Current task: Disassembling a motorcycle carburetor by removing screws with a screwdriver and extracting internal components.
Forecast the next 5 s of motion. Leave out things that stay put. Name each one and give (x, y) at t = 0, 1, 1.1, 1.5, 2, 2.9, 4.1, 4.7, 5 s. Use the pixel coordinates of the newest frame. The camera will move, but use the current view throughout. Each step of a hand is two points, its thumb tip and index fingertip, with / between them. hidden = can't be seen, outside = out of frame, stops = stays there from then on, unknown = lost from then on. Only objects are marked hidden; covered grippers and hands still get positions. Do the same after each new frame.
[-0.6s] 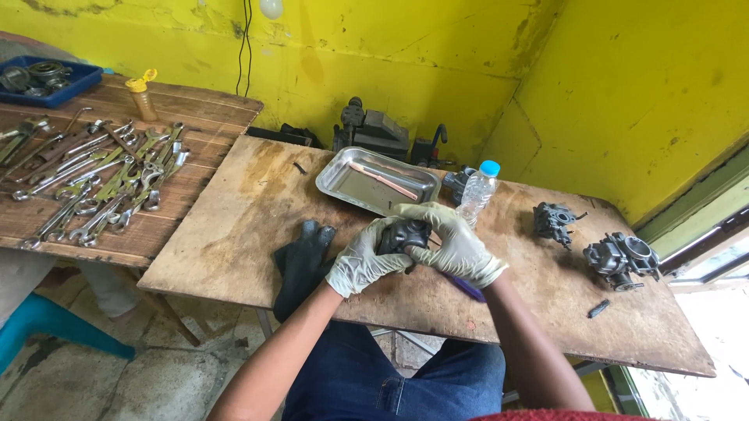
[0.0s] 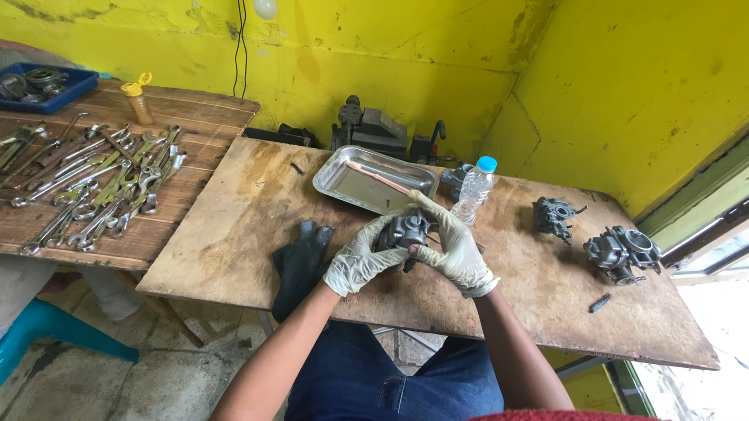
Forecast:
grey carburetor float bowl cover: (410, 228) (407, 232) (408, 233) (410, 230) (426, 223) (406, 231) (448, 205) (435, 211) (421, 224)
left hand: (415, 251)/(407, 212) (412, 264)/(403, 216) (413, 268)/(404, 219) (411, 266)/(401, 219) (409, 265)/(400, 214) (410, 265)/(399, 216) (410, 262)/(400, 218) (403, 265)/(396, 218) (402, 265)/(393, 216)
right hand: (395, 250)/(409, 194) (400, 251)/(401, 210) (402, 251)/(404, 211) (405, 248)/(410, 209) (424, 238)/(437, 208) (404, 250)/(403, 217) (463, 207)/(453, 180) (439, 227)/(438, 193) (421, 240)/(410, 205)

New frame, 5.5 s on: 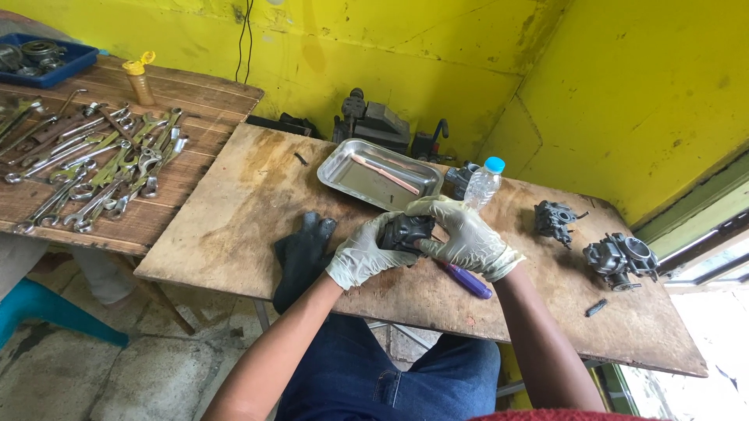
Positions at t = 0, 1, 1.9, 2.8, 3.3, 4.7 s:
left hand: (413, 262)/(402, 213) (411, 246)/(400, 201) (412, 260)/(398, 202) (411, 246)/(394, 207) (412, 261)/(397, 214) (413, 269)/(405, 217)
right hand: (414, 247)/(408, 215) (388, 278)/(408, 200) (387, 269)/(414, 205) (406, 233)/(421, 195) (412, 225)/(422, 193) (408, 245)/(415, 208)

